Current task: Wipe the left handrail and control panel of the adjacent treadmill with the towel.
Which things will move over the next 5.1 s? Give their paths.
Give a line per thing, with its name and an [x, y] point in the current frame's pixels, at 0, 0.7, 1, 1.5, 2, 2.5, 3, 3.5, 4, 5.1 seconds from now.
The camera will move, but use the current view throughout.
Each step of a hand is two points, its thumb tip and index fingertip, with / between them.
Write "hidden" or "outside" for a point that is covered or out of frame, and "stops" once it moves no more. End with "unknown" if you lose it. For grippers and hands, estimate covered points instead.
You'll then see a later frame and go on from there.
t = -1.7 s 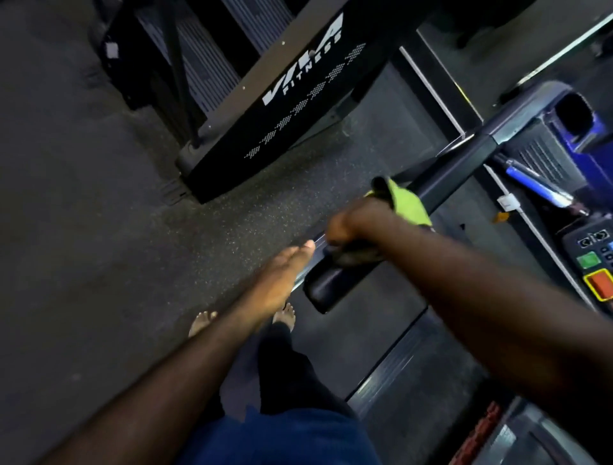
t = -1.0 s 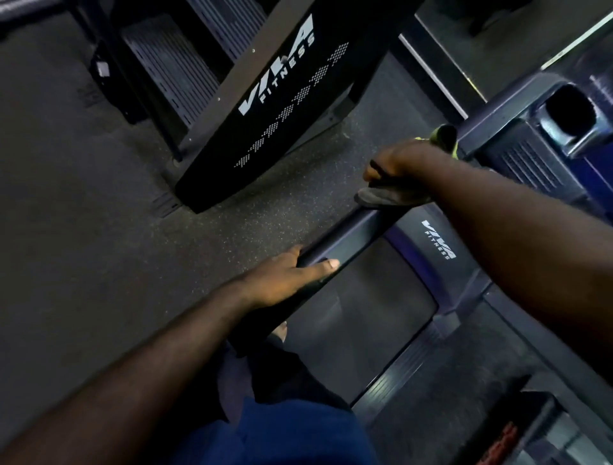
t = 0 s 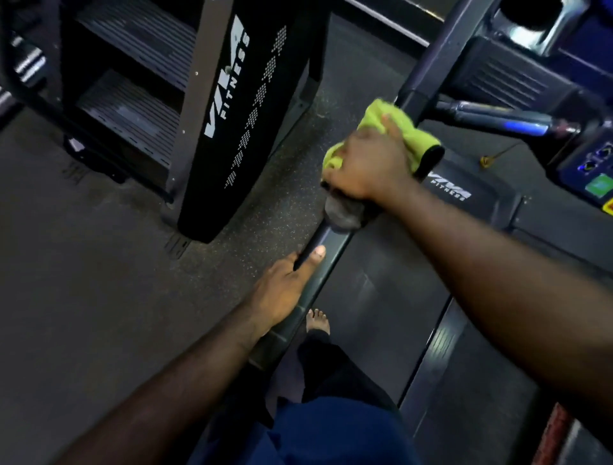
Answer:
lime green and grey towel: [383, 153] [307, 285] [267, 344] [262, 351] [352, 246] [376, 200] [382, 198] [384, 152] [429, 78] [475, 6]
left hand: [321, 245]/[313, 245] [227, 290]/[240, 299] [271, 289]/[273, 286] [337, 255]/[314, 248] [361, 197]/[336, 205] [376, 209]/[340, 212] [381, 225]/[347, 203] [378, 234]/[343, 187] [435, 130]/[403, 90] [446, 83]/[410, 83]
right hand: [326, 178]/[352, 170] [264, 299]/[319, 263] [302, 328]/[291, 310] [307, 325]/[288, 329] [378, 222]/[362, 225] [381, 172]/[359, 184] [390, 177]/[400, 163] [352, 175]/[350, 154] [403, 77]/[396, 80] [424, 26]/[434, 24]

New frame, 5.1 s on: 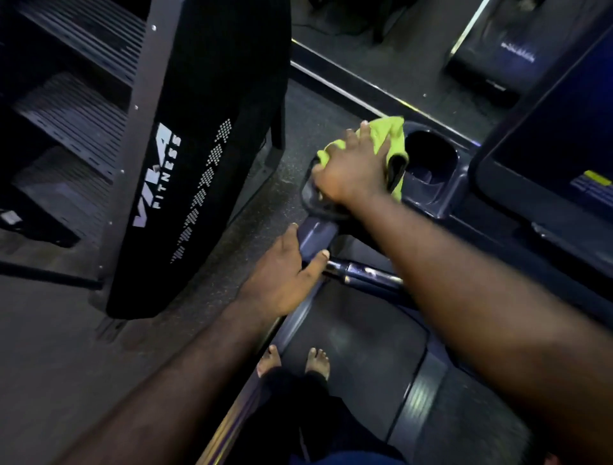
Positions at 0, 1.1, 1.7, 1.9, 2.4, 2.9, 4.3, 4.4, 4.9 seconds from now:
lime green and grey towel: [369, 158] [389, 122] [375, 136] [394, 112] [364, 165] [442, 197] [585, 171] [509, 188] hidden
left hand: [328, 250]/[302, 233] [333, 220]/[312, 199] [335, 221]/[311, 199] [334, 223]/[313, 198] [354, 241]/[319, 198] [445, 176]/[401, 187] [517, 241]/[474, 103] [401, 215]/[382, 136] unknown
right hand: [317, 176]/[335, 166] [374, 109]/[385, 98] [356, 137]/[356, 118] [390, 99]/[393, 92] [362, 156]/[357, 142] [450, 160]/[449, 133] unknown

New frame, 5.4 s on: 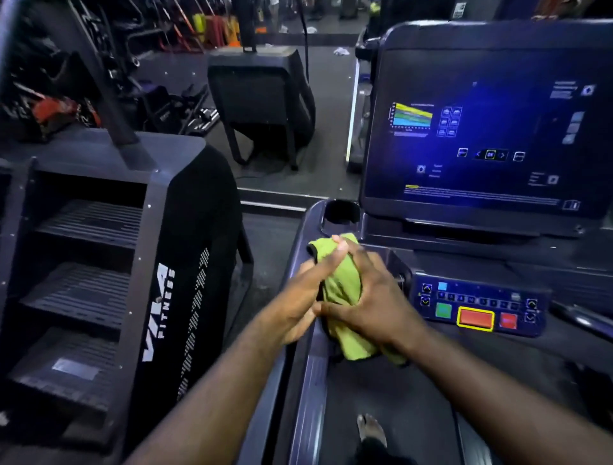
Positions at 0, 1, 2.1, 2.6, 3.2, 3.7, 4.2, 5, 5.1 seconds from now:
lime green and grey towel: [345, 292] [319, 296] [359, 286] [355, 285] [347, 282] [353, 286] [351, 286] [348, 290] [326, 293]
left hand: [345, 251]/[351, 269] [291, 275]/[285, 281] [322, 312]/[314, 277] [324, 314]/[314, 278] [319, 315]/[303, 262] [322, 316]/[320, 278] [319, 308]/[317, 277] [308, 280]/[306, 268] [308, 280]/[305, 268]
right hand: [324, 312]/[335, 244] [314, 304]/[320, 291] [371, 301]/[372, 284] [363, 300]/[369, 283] [320, 292]/[320, 287] [361, 298]/[367, 283] [362, 302]/[363, 283] [338, 271]/[334, 277] [313, 277]/[313, 284]

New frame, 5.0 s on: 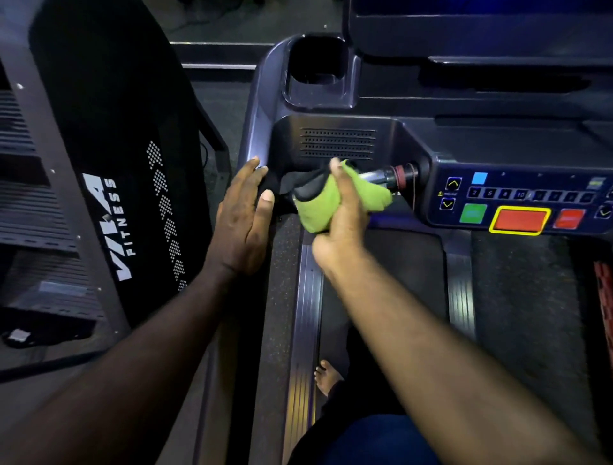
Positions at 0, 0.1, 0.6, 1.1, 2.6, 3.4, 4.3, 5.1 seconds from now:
lime green and grey towel: [330, 198] [297, 207] [293, 220] [275, 101] [341, 159] [255, 41] [273, 37] [299, 58]
left hand: [265, 193]/[264, 170] [266, 192]/[263, 170] [265, 193]/[248, 167] [267, 194]/[237, 164] [281, 191]/[239, 159] [282, 178]/[230, 150] [260, 112]/[241, 101] [263, 110]/[247, 102]
right hand: [312, 171]/[310, 178] [272, 187]/[278, 193] [275, 208]/[279, 211] [306, 128]/[272, 107] [356, 167]/[330, 173] [256, 58]/[261, 25] [284, 68]/[275, 37] [296, 27]/[308, 41]

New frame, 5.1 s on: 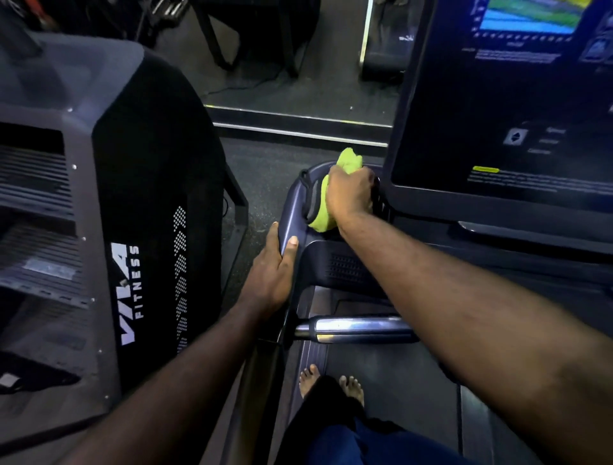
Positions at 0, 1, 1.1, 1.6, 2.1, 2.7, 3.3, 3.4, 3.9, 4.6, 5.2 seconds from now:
lime green and grey towel: [333, 190] [327, 168] [319, 166] [332, 166] [345, 171] [338, 191] [331, 183] [333, 178] [322, 142] [348, 175] [326, 194]
left hand: [295, 238]/[280, 221] [294, 238]/[277, 219] [292, 238]/[277, 220] [288, 240]/[275, 217] [299, 238]/[285, 211] [300, 216]/[288, 194] [301, 217]/[289, 195] [300, 216]/[289, 195] [301, 216]/[293, 197] [293, 222]/[286, 197] [297, 225]/[283, 199]
right hand: [334, 168]/[343, 175] [314, 186]/[335, 156] [297, 184]/[318, 159] [310, 181]/[327, 154] [318, 201]/[342, 170] [324, 232]/[335, 230] [308, 206]/[339, 193] [308, 198]/[329, 193] [286, 168]/[339, 120] [270, 205]/[339, 168] [283, 219]/[332, 180]

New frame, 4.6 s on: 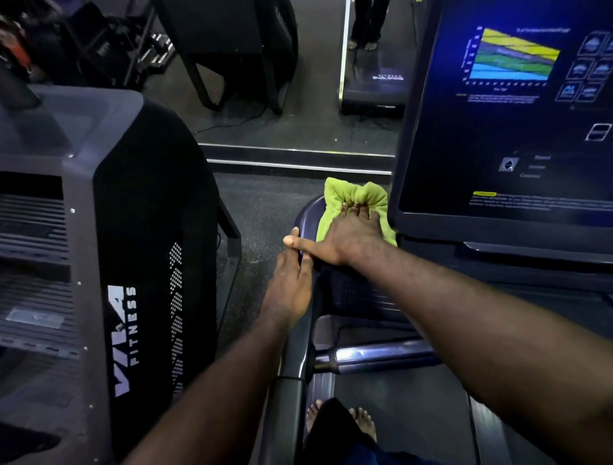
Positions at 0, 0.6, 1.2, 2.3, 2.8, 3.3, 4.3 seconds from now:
lime green and grey towel: [354, 206] [335, 225] [344, 226] [325, 224] [342, 234] [342, 231] [318, 221]
left hand: [304, 254]/[294, 231] [308, 256]/[292, 233] [297, 267]/[283, 234] [294, 261]/[286, 233] [295, 254]/[286, 232] [293, 248]/[288, 231] [291, 264]/[306, 262]
right hand: [284, 239]/[343, 200] [295, 252]/[338, 212] [369, 246]/[374, 238] [324, 261]/[340, 261] [337, 235]/[344, 229] [332, 223]/[341, 217] [296, 243]/[302, 212]

